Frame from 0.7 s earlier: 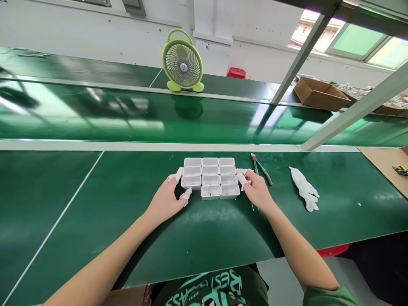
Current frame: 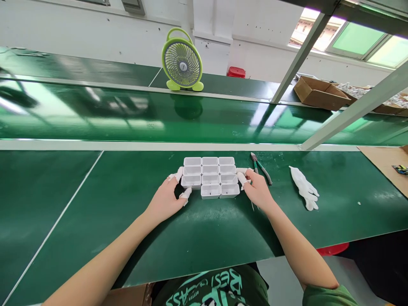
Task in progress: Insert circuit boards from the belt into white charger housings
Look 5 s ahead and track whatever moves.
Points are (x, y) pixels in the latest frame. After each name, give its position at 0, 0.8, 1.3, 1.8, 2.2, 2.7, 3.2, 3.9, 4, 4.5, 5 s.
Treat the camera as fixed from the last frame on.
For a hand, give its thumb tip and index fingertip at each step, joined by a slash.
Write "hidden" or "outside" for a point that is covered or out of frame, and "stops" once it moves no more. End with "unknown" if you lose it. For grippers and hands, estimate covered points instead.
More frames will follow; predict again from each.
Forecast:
left hand: (187, 190)/(187, 178) (188, 189)/(183, 189) (189, 188)/(185, 188) (188, 188)/(184, 189) (180, 185)/(176, 190) (197, 203)/(186, 214) (194, 203)/(187, 213) (191, 203)/(186, 214) stops
right hand: (240, 177)/(234, 178) (242, 183)/(245, 188) (240, 184)/(243, 189) (244, 185)/(247, 189) (247, 183)/(254, 188) (245, 187)/(249, 195) (243, 191)/(248, 196) stops

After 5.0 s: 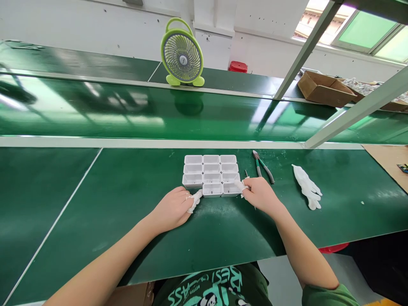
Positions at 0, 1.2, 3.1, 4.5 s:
left hand: (191, 201)/(188, 212) (190, 188)/(189, 167) unknown
right hand: (246, 189)/(251, 193) (248, 184)/(251, 189) (247, 174)/(247, 170) (233, 222)/(225, 215)

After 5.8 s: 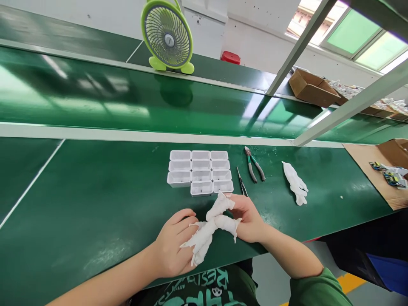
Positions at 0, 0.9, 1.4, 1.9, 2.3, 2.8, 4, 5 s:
left hand: (198, 241)/(201, 247) (206, 242)/(223, 219) (178, 220)/(217, 218) (175, 211)/(219, 210) (173, 207)/(214, 216) (177, 214)/(219, 214) (177, 208)/(221, 204) (180, 221)/(223, 197)
right hand: (210, 227)/(208, 226) (214, 215)/(211, 205) (213, 215)/(212, 204) (223, 197)/(213, 199) (212, 216)/(209, 201) (212, 210)/(212, 208) (215, 204)/(212, 200) (225, 194)/(216, 195)

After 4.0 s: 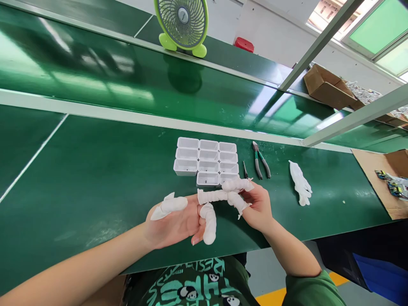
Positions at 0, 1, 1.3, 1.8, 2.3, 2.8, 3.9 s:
left hand: (186, 198)/(230, 197) (191, 211)/(232, 191) (190, 213)/(232, 191) (196, 217)/(234, 196) (190, 209)/(231, 189) (188, 203)/(229, 192) (191, 211)/(232, 200)
right hand: (223, 197)/(220, 193) (234, 188)/(225, 188) (235, 189)/(225, 190) (227, 192)/(225, 198) (229, 192)/(218, 192) (226, 194)/(220, 191) (225, 195)/(225, 201)

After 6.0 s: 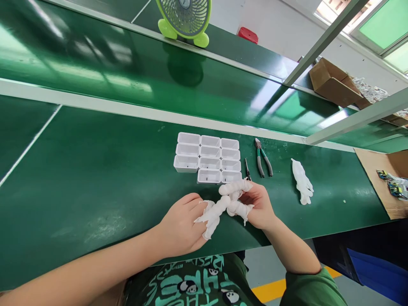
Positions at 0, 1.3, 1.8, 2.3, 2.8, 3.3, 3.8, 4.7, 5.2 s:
left hand: (210, 221)/(206, 228) (200, 232)/(208, 237) (210, 224)/(209, 233) (200, 224)/(207, 233) (202, 223)/(205, 235) (202, 221)/(214, 223) unknown
right hand: (223, 213)/(219, 195) (227, 214)/(237, 224) (235, 211)/(245, 230) (237, 211)/(245, 231) (220, 217)/(239, 224) (215, 225)/(228, 223) (217, 213)/(219, 216) (216, 211)/(214, 213) (216, 213)/(206, 211)

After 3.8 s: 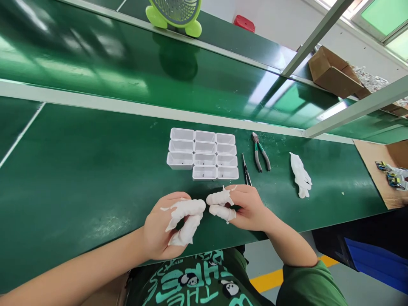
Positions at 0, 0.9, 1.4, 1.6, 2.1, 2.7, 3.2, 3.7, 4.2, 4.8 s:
right hand: (213, 210)/(215, 213) (212, 207)/(210, 209) (212, 210)/(202, 208) (210, 210)/(201, 209) (217, 215)/(203, 216) (214, 208)/(211, 212) (211, 199)/(213, 206) (206, 206)/(212, 214) (202, 211)/(210, 221) (201, 216)/(205, 216)

